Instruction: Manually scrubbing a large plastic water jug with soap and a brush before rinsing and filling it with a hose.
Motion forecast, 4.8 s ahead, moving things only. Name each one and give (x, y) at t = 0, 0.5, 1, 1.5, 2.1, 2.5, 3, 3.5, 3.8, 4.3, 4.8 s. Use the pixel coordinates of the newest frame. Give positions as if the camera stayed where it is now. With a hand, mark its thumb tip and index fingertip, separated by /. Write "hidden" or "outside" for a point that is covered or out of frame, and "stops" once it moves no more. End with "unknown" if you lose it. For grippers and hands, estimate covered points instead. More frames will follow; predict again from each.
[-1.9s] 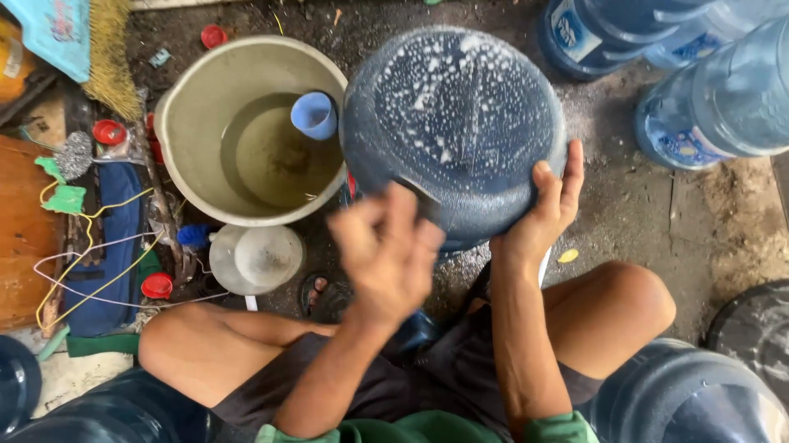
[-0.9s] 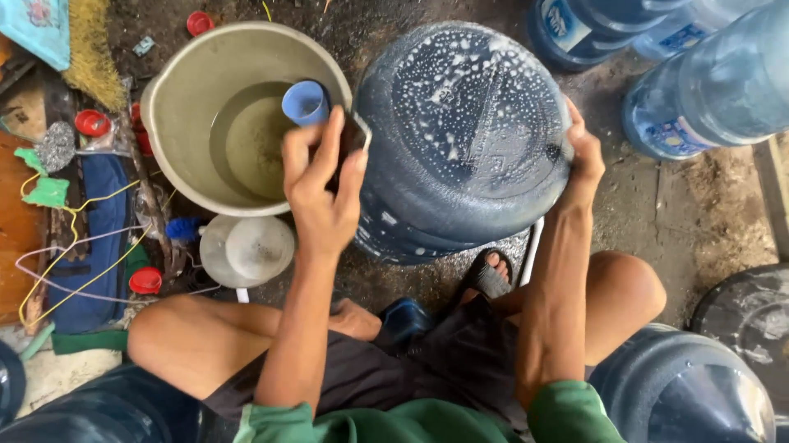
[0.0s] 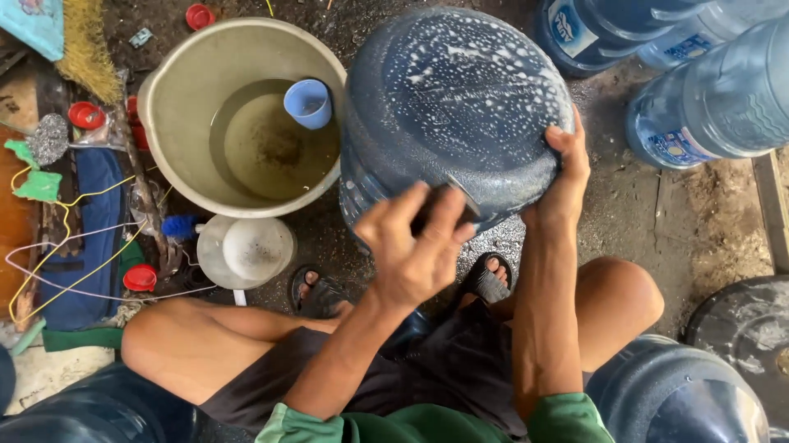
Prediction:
large blue water jug with red label: (454, 127) (455, 125) (462, 120) (465, 129) (466, 134) (450, 147) (440, 152) (458, 132) (443, 120) (445, 125) (450, 127)
small dark scrubbing pad: (449, 206) (482, 222) hidden hidden (451, 53) (424, 64) (391, 78) (399, 108) (439, 154) (417, 148) (397, 143)
left hand: (458, 212)/(443, 177) (499, 246)/(498, 215) (497, 171)/(510, 146) (425, 77)/(419, 50) (446, 60)/(447, 42) (445, 32)/outside (384, 85)/(381, 64) (412, 129)/(393, 80) (420, 159)/(439, 174) (422, 179)/(415, 160) (398, 155)/(377, 126)
right hand: (552, 140)/(563, 95) (551, 133)/(578, 111) (550, 147)/(576, 124) (545, 163)/(580, 141) (560, 160)/(589, 132) (544, 176)/(573, 136) (536, 162)/(559, 120) (558, 143)/(576, 99) (550, 127)/(578, 89) (563, 128)/(569, 93) (568, 135)/(567, 112)

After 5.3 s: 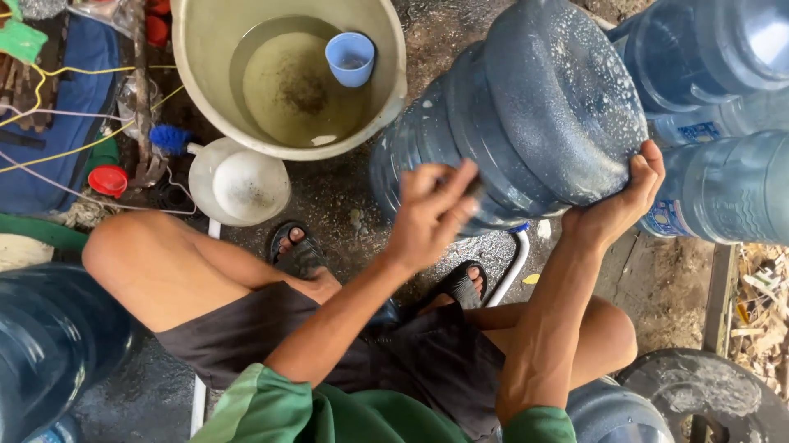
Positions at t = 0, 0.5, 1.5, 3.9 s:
large blue water jug with red label: (512, 121) (516, 131) (544, 117) (532, 134)
small dark scrubbing pad: (469, 187) (252, 166) (271, 181) hidden
small blue plastic cup: (350, 59) (350, 59) (370, 61) hidden
left hand: (473, 202)/(475, 169) (264, 159)/(257, 138) (373, 45)/(365, 49) outside
right hand: (641, 167)/(645, 139) (642, 181)/(663, 148) (606, 163)/(664, 80) (573, 82)/(580, 77)

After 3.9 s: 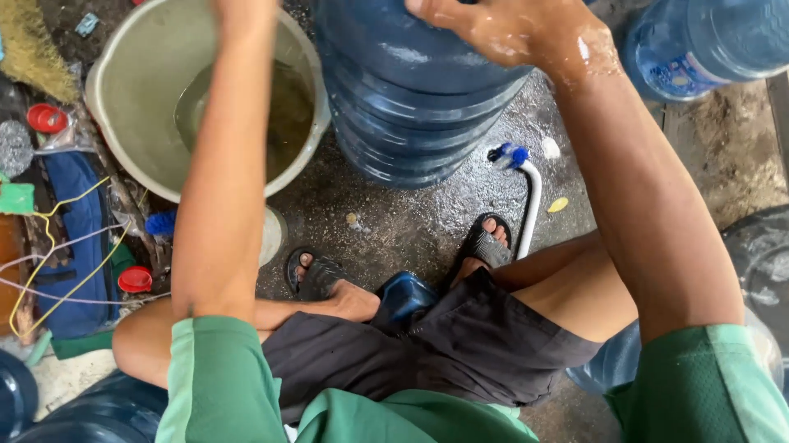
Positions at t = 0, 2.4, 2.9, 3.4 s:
large blue water jug with red label: (419, 80) hidden (442, 49) (419, 65)
left hand: outside (264, 148)/(250, 145) unknown

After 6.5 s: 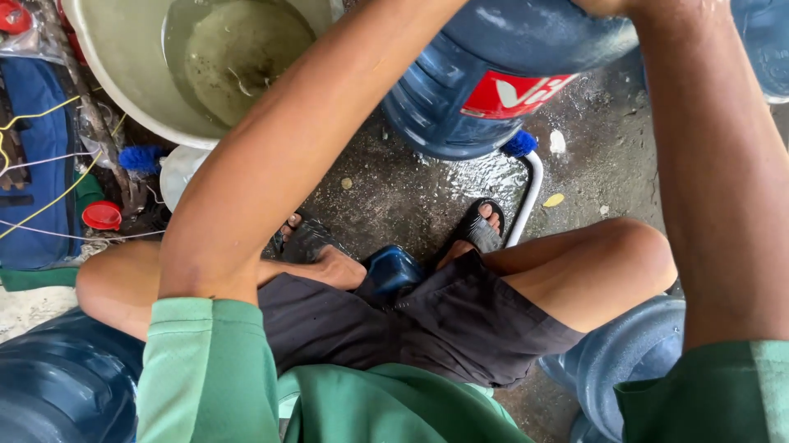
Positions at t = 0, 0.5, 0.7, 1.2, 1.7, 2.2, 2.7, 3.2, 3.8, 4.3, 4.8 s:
large blue water jug with red label: hidden hidden hidden (502, 52) (473, 79) (421, 106) (477, 129) (413, 145) (420, 162) stops
small blue plastic cup: hidden (209, 8) (264, 80) (288, 52) stops

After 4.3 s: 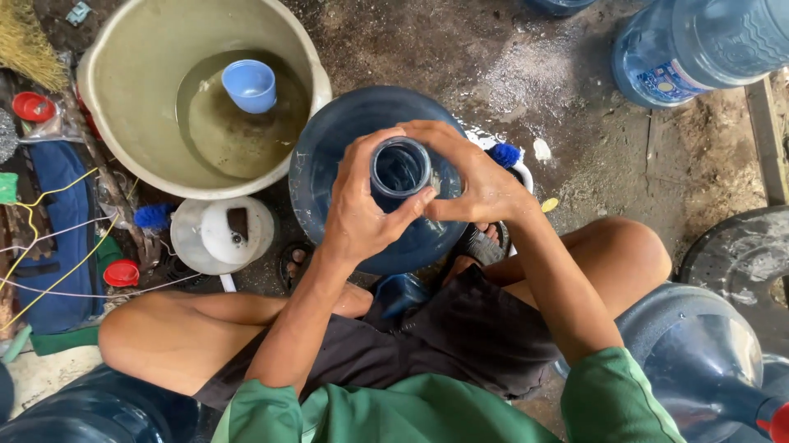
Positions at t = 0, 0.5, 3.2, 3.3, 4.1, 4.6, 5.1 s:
large blue water jug with red label: (385, 180) (384, 179) (407, 165) (400, 170) (376, 166) (391, 156) (390, 143)
left hand: (433, 190)/(398, 128) (434, 169)/(412, 130) (435, 170)/(404, 126) (434, 172)/(401, 130) (414, 157)/(393, 134) (437, 172)/(417, 137) (444, 149)/(423, 116)

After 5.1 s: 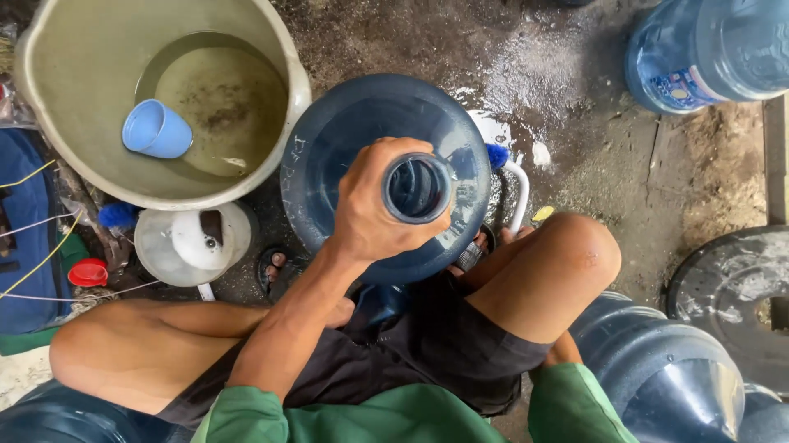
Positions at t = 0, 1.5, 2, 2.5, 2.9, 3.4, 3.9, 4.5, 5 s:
large blue water jug with red label: (386, 180) (397, 229) (368, 296) (403, 265) (412, 256) (404, 256) (388, 277) (393, 276) (380, 261)
long white bottle brush with blue bristles: (521, 191) (738, 155) (726, 68) (586, 81) (543, 83) (515, 106) (504, 190) (417, 162) (380, 159)
left hand: (449, 187)/(428, 153) (513, 232)/(464, 70) (699, 234)/(617, 160) (592, 150)/(551, 144) (549, 155)/(503, 157) (533, 155)/(493, 168) (532, 212)/(496, 219) (486, 214)/(465, 204) (464, 222)/(452, 219)
right hand: (591, 206)/(587, 204) (767, 292)/(785, 244) outside outside outside outside outside/(480, 4) (216, 119)/(239, 119) (260, 169)/(299, 144)

